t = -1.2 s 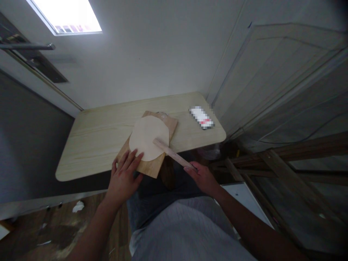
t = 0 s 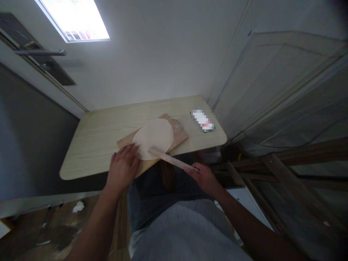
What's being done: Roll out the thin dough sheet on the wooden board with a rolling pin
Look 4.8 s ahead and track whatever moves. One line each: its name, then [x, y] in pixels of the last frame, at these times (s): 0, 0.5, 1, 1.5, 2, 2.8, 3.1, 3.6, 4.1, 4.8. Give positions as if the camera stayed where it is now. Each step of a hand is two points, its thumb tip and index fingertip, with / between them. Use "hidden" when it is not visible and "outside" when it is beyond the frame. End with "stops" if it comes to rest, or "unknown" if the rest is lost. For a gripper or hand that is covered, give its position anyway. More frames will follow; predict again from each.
wooden rolling pin: [173, 160] [179, 150] [175, 154] [179, 156] [181, 149] [181, 159] [186, 154] [183, 152] [185, 152] [183, 157]
left hand: [138, 157]/[139, 147] [147, 154]/[146, 144] [145, 153]/[146, 145] [166, 150]/[163, 136] [174, 139]/[171, 128] [166, 153]/[162, 138] [175, 142]/[170, 130] [176, 119]/[174, 117] [175, 123]/[172, 119] [170, 136]/[168, 128]
right hand: [186, 169]/[192, 176] [191, 161]/[194, 170] [187, 165]/[191, 172] [190, 167]/[192, 172] [198, 158]/[197, 164] [191, 169]/[192, 169] [199, 164]/[199, 163] [197, 165]/[198, 161] [198, 161]/[198, 158] [195, 163]/[195, 162]

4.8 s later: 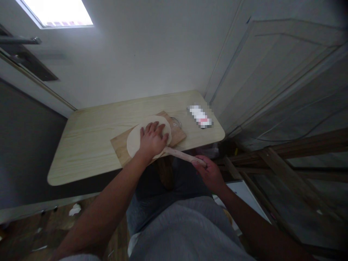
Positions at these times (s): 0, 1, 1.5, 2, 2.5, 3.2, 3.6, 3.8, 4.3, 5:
wooden rolling pin: [181, 155] [181, 150] [183, 153] [183, 157] [183, 159] [179, 159] [172, 155] [173, 155] [178, 151] [175, 154]
left hand: [167, 134]/[165, 126] [170, 125]/[166, 117] [167, 131]/[164, 123] [164, 139]/[160, 129] [164, 142]/[159, 132] [157, 143]/[153, 133] [154, 126]/[154, 121] [160, 124]/[160, 118] [169, 117]/[167, 113] [160, 124]/[159, 121]
right hand: [194, 161]/[193, 160] [196, 153]/[196, 158] [195, 158]/[196, 161] [193, 165]/[195, 162] [192, 166]/[195, 163] [188, 168]/[189, 165] [180, 166]/[181, 165] [181, 165]/[182, 165] [187, 157]/[187, 161] [185, 166]/[187, 157]

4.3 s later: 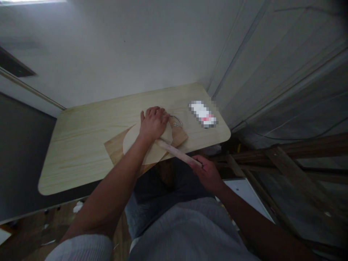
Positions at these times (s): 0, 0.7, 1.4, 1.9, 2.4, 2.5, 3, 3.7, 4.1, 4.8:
wooden rolling pin: [178, 154] [175, 158] [180, 151] [181, 147] [180, 148] [179, 147] [181, 147] [183, 143] stops
left hand: [168, 116]/[166, 111] [158, 125]/[157, 120] [162, 119]/[160, 114] [167, 112]/[164, 109] [158, 115]/[159, 113] [158, 120]/[157, 115] [162, 117]/[161, 111] [168, 112]/[165, 108] [163, 109]/[163, 109] [160, 117]/[160, 109]
right hand: [189, 162]/[189, 165] [187, 172]/[189, 161] [193, 161]/[192, 156] [197, 154]/[193, 152] [196, 156]/[192, 153] [195, 157]/[192, 153] [195, 157]/[194, 152] [198, 149]/[195, 149] [198, 150]/[195, 150] [197, 153]/[198, 148]

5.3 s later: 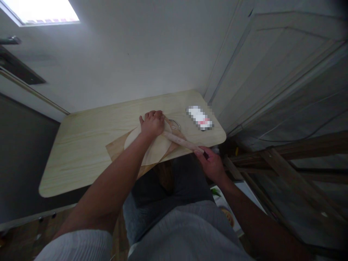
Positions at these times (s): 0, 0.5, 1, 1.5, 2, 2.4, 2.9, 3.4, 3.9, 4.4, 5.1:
wooden rolling pin: [182, 142] [184, 140] [186, 138] [185, 138] [181, 137] [179, 144] [175, 150] [177, 151] [181, 149] [182, 146] [183, 144]
thin round dough sheet: [148, 141] [148, 141] [148, 141] [148, 141] [148, 141] [143, 146] [139, 152] stops
wooden cutting board: [146, 146] [146, 146] [146, 146] [146, 146] [146, 146] [141, 149] [137, 155] stops
left hand: [162, 117]/[162, 113] [166, 114]/[165, 111] [168, 111]/[167, 109] [166, 110]/[165, 111] [154, 114]/[153, 113] [153, 124]/[153, 120] [148, 130]/[151, 123] [160, 130]/[162, 125] [163, 126]/[164, 122] [164, 123]/[165, 121] [165, 120]/[166, 120]
right hand: [196, 151]/[195, 150] [198, 147]/[196, 148] [200, 142]/[198, 145] [198, 144]/[197, 143] [197, 148]/[196, 145] [198, 155]/[194, 154] [193, 160]/[191, 157] [194, 161]/[191, 158] [196, 154]/[193, 153] [197, 150]/[196, 149] [198, 152]/[199, 149]

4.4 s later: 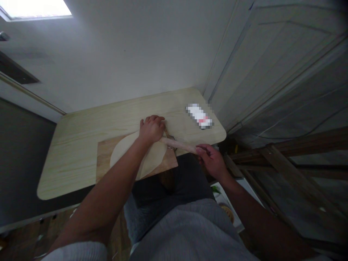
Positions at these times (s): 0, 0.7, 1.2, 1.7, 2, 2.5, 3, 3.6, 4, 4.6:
wooden rolling pin: [182, 146] [183, 144] [184, 142] [184, 141] [185, 140] [185, 138] [185, 138] [184, 142] [182, 144] [178, 149]
left hand: [163, 123]/[164, 120] [164, 119]/[165, 119] [166, 118]/[165, 117] [165, 115]/[164, 114] [165, 114]/[164, 114] [167, 112]/[165, 112] [166, 110]/[165, 111] [164, 114]/[163, 115] [163, 119]/[162, 118] [157, 132]/[159, 127]
right hand: [197, 149]/[196, 148] [198, 151]/[199, 148] [200, 147]/[200, 148] [200, 144]/[200, 148] [201, 143]/[200, 147] [201, 141]/[201, 145] [202, 141]/[201, 147] [200, 146]/[198, 146] [199, 150]/[197, 148] [195, 156]/[193, 152]

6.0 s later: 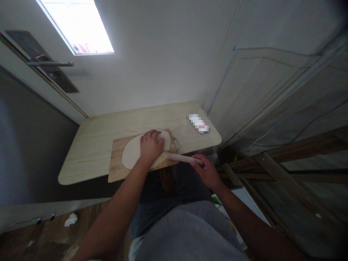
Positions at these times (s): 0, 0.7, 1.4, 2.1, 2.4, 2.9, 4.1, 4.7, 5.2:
wooden rolling pin: [178, 157] [179, 157] [182, 154] [183, 152] [183, 152] [184, 151] [181, 147] [180, 148] [178, 150]
left hand: [161, 140]/[160, 134] [165, 140]/[164, 132] [166, 134]/[166, 129] [168, 130]/[167, 127] [168, 130]/[168, 127] [170, 128]/[169, 127] [160, 126]/[159, 124] [155, 133]/[155, 131] [156, 134]/[158, 131]
right hand: [192, 162]/[192, 159] [192, 161]/[193, 158] [193, 157]/[194, 157] [193, 156]/[195, 155] [193, 155]/[195, 155] [194, 153]/[197, 158] [193, 152]/[194, 150] [194, 154]/[194, 152] [192, 156]/[192, 155]

